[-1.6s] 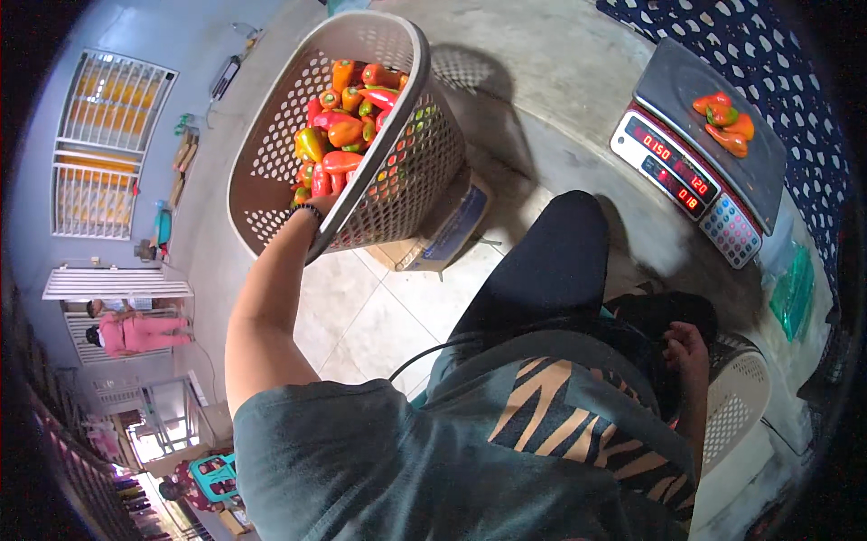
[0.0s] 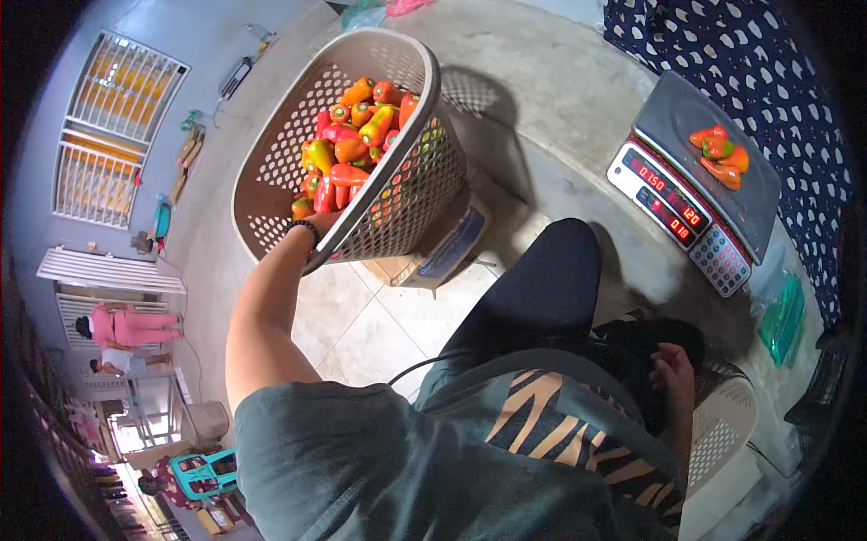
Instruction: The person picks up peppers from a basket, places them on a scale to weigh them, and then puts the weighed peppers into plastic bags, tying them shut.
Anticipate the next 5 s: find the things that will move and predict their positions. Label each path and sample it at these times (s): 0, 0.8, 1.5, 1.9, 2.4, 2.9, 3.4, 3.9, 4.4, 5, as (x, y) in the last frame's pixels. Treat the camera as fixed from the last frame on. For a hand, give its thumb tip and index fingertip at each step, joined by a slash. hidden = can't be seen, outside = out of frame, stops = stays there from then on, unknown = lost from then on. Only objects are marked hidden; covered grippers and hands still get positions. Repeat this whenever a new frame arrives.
green pepper: hidden (314, 169) (699, 137) (716, 146) (732, 157) stops
left hand: (346, 221)/(345, 223) (293, 180)/(318, 148) (685, 145)/(687, 118) (724, 162)/(733, 143) (720, 160)/(731, 143) (724, 162)/(735, 142) (720, 166)/(735, 147) (724, 169)/(740, 154) (658, 226)/(681, 207) (609, 244)/(616, 232)
right hand: (657, 362)/(660, 346) (657, 360)/(661, 346) (662, 338)/(666, 334) (663, 339)/(665, 336) (665, 337)/(667, 334) (665, 337)/(667, 334) (664, 336)/(668, 334) (664, 337)/(666, 334) (743, 306)/(746, 305) (768, 296)/(768, 297)

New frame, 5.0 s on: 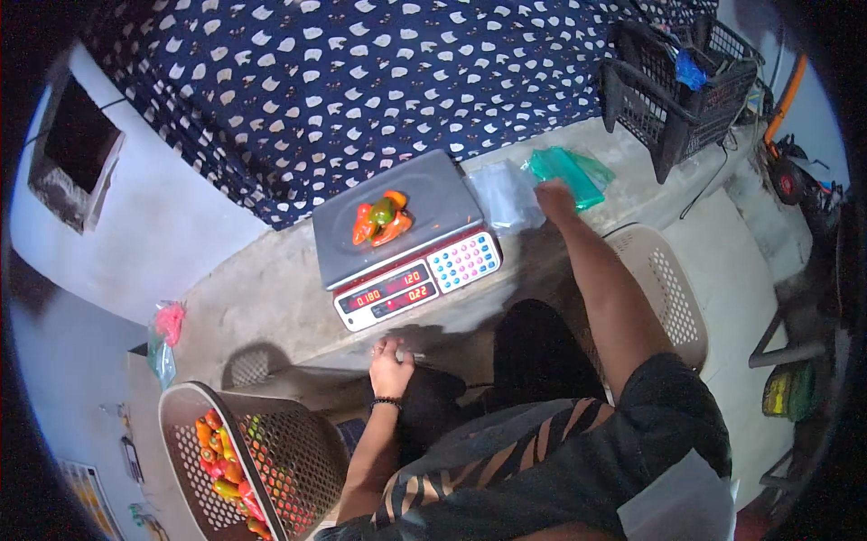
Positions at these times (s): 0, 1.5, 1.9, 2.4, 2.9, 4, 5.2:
clear plastic bag: hidden (473, 303) (412, 354) (416, 348) (467, 340) (464, 333) (461, 329)
left hand: (404, 354)/(398, 343) (432, 302)/(433, 279) (398, 339)/(393, 338) (375, 341)/(364, 334) (442, 351)/(441, 346) (453, 345)/(455, 338) (447, 362)/(455, 339)
right hand: (536, 194)/(539, 193) (505, 282)/(490, 297) (430, 307)/(417, 304) (457, 306)/(468, 309) (467, 320)/(479, 325) (468, 313)/(460, 306) (487, 328)/(473, 304)

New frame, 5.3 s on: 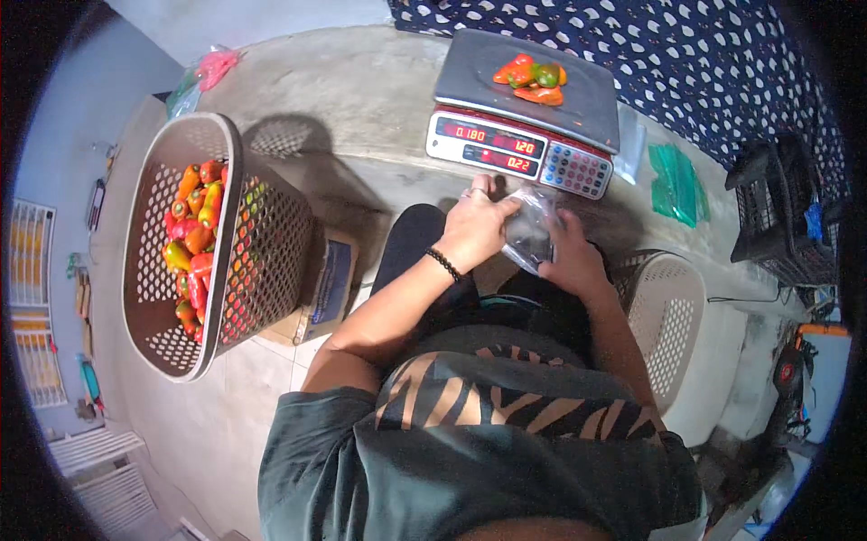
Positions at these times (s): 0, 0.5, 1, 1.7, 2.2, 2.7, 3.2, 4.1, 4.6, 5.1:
green pepper: (545, 74) (545, 74) (545, 74) (545, 74) (545, 74) hidden hidden hidden (547, 160) (532, 184)
clear plastic bag: (530, 227) (540, 218) (515, 218) (535, 194) (527, 160) (502, 154) (507, 146) (537, 176) (533, 177) (528, 178)
pair of orange peppers: (545, 92) (545, 92) (545, 92) (545, 92) (545, 92) (529, 97) (544, 107) (539, 142) (522, 173) (527, 173)
left hand: (499, 226)/(521, 205) (518, 222)/(522, 197) (482, 216)/(501, 199) (508, 199)/(513, 165) (493, 166)/(496, 134) (466, 155)/(475, 138) (472, 142)/(481, 130) (515, 164)/(519, 142) (508, 189)/(515, 164) (506, 184)/(516, 151)
right hand: (548, 257)/(549, 222) (554, 227)/(551, 220) (545, 240)/(535, 225) (564, 220)/(556, 195) (562, 147)/(558, 91) (545, 115)/(503, 56) (541, 114)/(521, 71) (549, 113)/(539, 101) (517, 165)/(517, 152) (521, 175)/(523, 141)

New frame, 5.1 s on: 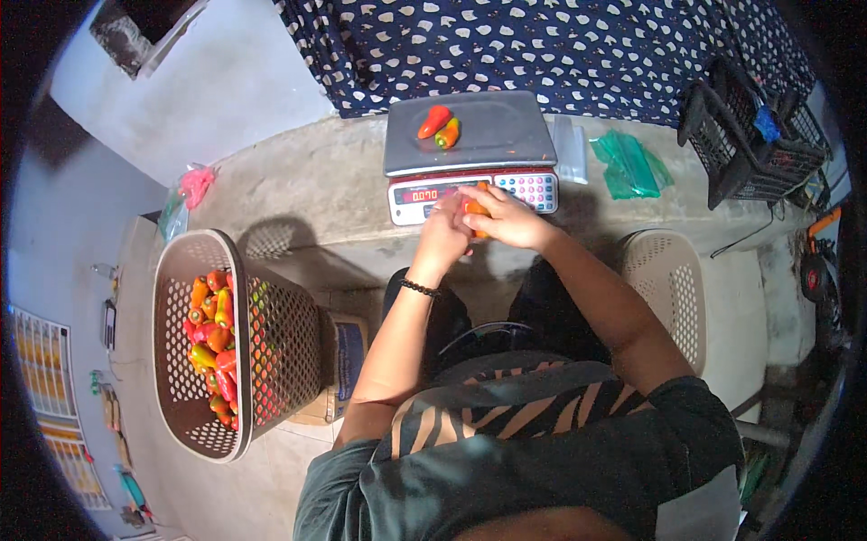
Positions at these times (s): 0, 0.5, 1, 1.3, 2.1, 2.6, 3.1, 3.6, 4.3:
green pepper: (480, 220) (469, 248) hidden hidden (458, 277) (479, 256) (494, 257) (508, 289) (533, 336)
clear plastic bag: (479, 217) (472, 220) (411, 208) (424, 218) (444, 233) (464, 205) (482, 190) (518, 239) (490, 269)
pair of orange peppers: (478, 212) (457, 221) (414, 213) (426, 232) (464, 240) (484, 214) (498, 206) (531, 253) (528, 283)
red and yellow-green pepper pair: (440, 127) (440, 127) (439, 138) (428, 168) (435, 258) (452, 238) (462, 239) (497, 265) (489, 311)
left hand: (463, 228)/(464, 197) (440, 225)/(440, 191) (380, 215)/(379, 188) (398, 213)/(396, 185) (406, 199)/(409, 157) (414, 179)/(420, 139) (446, 150)/(453, 105) (507, 192)/(529, 179) (452, 275)/(492, 260)
right hand: (472, 216)/(465, 186) (477, 191)/(440, 168) (450, 148)/(429, 137) (446, 182)/(423, 136) (447, 212)/(451, 209) (507, 176)/(499, 175) (546, 126)/(531, 126) (516, 210)/(513, 181) (497, 262)/(486, 242)

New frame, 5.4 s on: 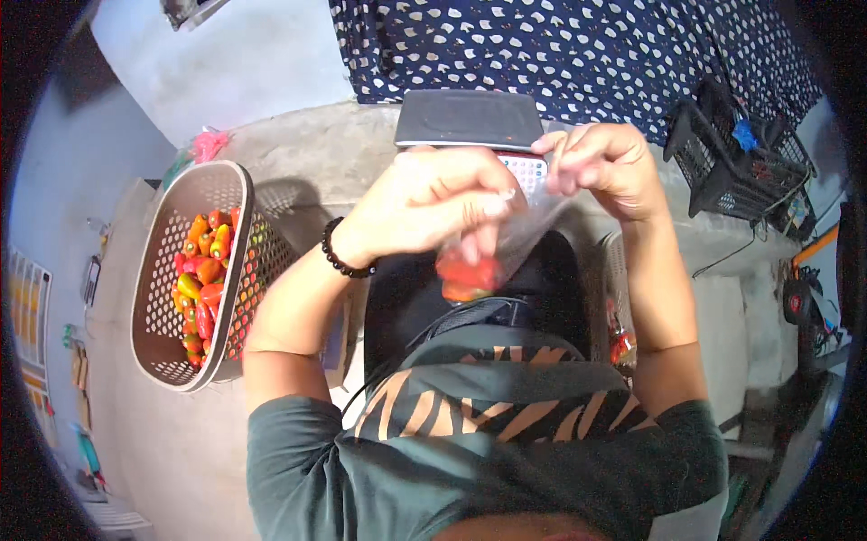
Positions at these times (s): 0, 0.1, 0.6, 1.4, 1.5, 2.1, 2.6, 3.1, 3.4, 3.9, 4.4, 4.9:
green pepper: hidden hidden (518, 267) (506, 269) (504, 271) (532, 258) (521, 250) (535, 257) (558, 281) (561, 279) (526, 253) (523, 281)
clear plastic bag: (494, 243) (527, 250) (493, 233) (494, 243) (493, 241) (514, 214) (482, 211) (499, 235) (525, 249) (519, 256) (486, 190) (497, 250)
pair of orange peppers: hidden hidden (491, 253) (490, 253) (490, 250) (512, 234) (501, 236) (509, 246) (537, 260) (549, 258) hidden hidden
red and yellow-green pepper pair: (466, 279) (469, 278) (479, 276) (471, 270) (469, 265) (496, 259) (480, 268) (502, 265) (517, 282) (511, 284) (487, 266) (474, 287)
left hand: (496, 202)/(498, 202) (486, 292)/(466, 277) (448, 189)/(461, 184) (463, 223)/(465, 216) (469, 204)/(477, 197) (472, 272)/(484, 163) (495, 226)/(490, 217) (494, 279)/(505, 231) (523, 301)/(537, 261) (525, 253)/(531, 242) (505, 231)/(506, 212) (508, 276)/(509, 266)
right hand: (576, 177)/(562, 171) (582, 206)/(570, 202) (556, 198)/(547, 197) (521, 227)/(527, 214) (513, 214)/(521, 201) (516, 128)/(490, 111) (502, 183)/(473, 92) (462, 161)/(453, 149) (500, 134)/(501, 112) (507, 127)/(498, 99) (458, 215)/(451, 194) (472, 180)/(485, 190)

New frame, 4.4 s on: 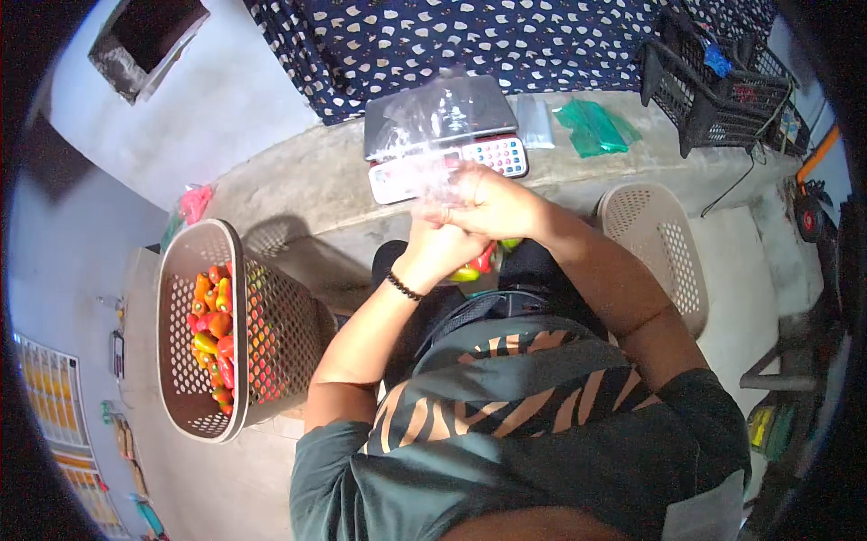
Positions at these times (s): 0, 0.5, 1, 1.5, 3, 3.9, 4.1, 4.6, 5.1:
green pepper: (509, 243) (504, 279) (495, 282) (497, 269) hidden hidden hidden hidden hidden
clear plastic bag: (454, 189) (470, 253) (466, 253) (463, 244) (446, 251) (448, 241) (470, 231) (475, 201) (547, 148)
red and yellow-green pepper pair: (473, 266) (455, 296) (446, 297) (447, 280) (432, 276) (453, 257) (471, 244) (478, 213) (572, 155)
left hand: (485, 225)/(482, 205) (495, 272)/(495, 261) (491, 272)/(493, 263) (479, 242)/(483, 246) (462, 235)/(459, 241) (455, 217)/(444, 218) (473, 208)/(474, 208) (464, 180)/(459, 185) (485, 104)/(488, 107)
right hand: (429, 223)/(418, 204) (411, 198)/(432, 201) (408, 128)/(442, 122) (500, 76)/(530, 39) (474, 217)/(434, 210) (527, 178)/(545, 192) (523, 172)/(539, 206) (554, 125)/(556, 154) (503, 171)/(492, 200)

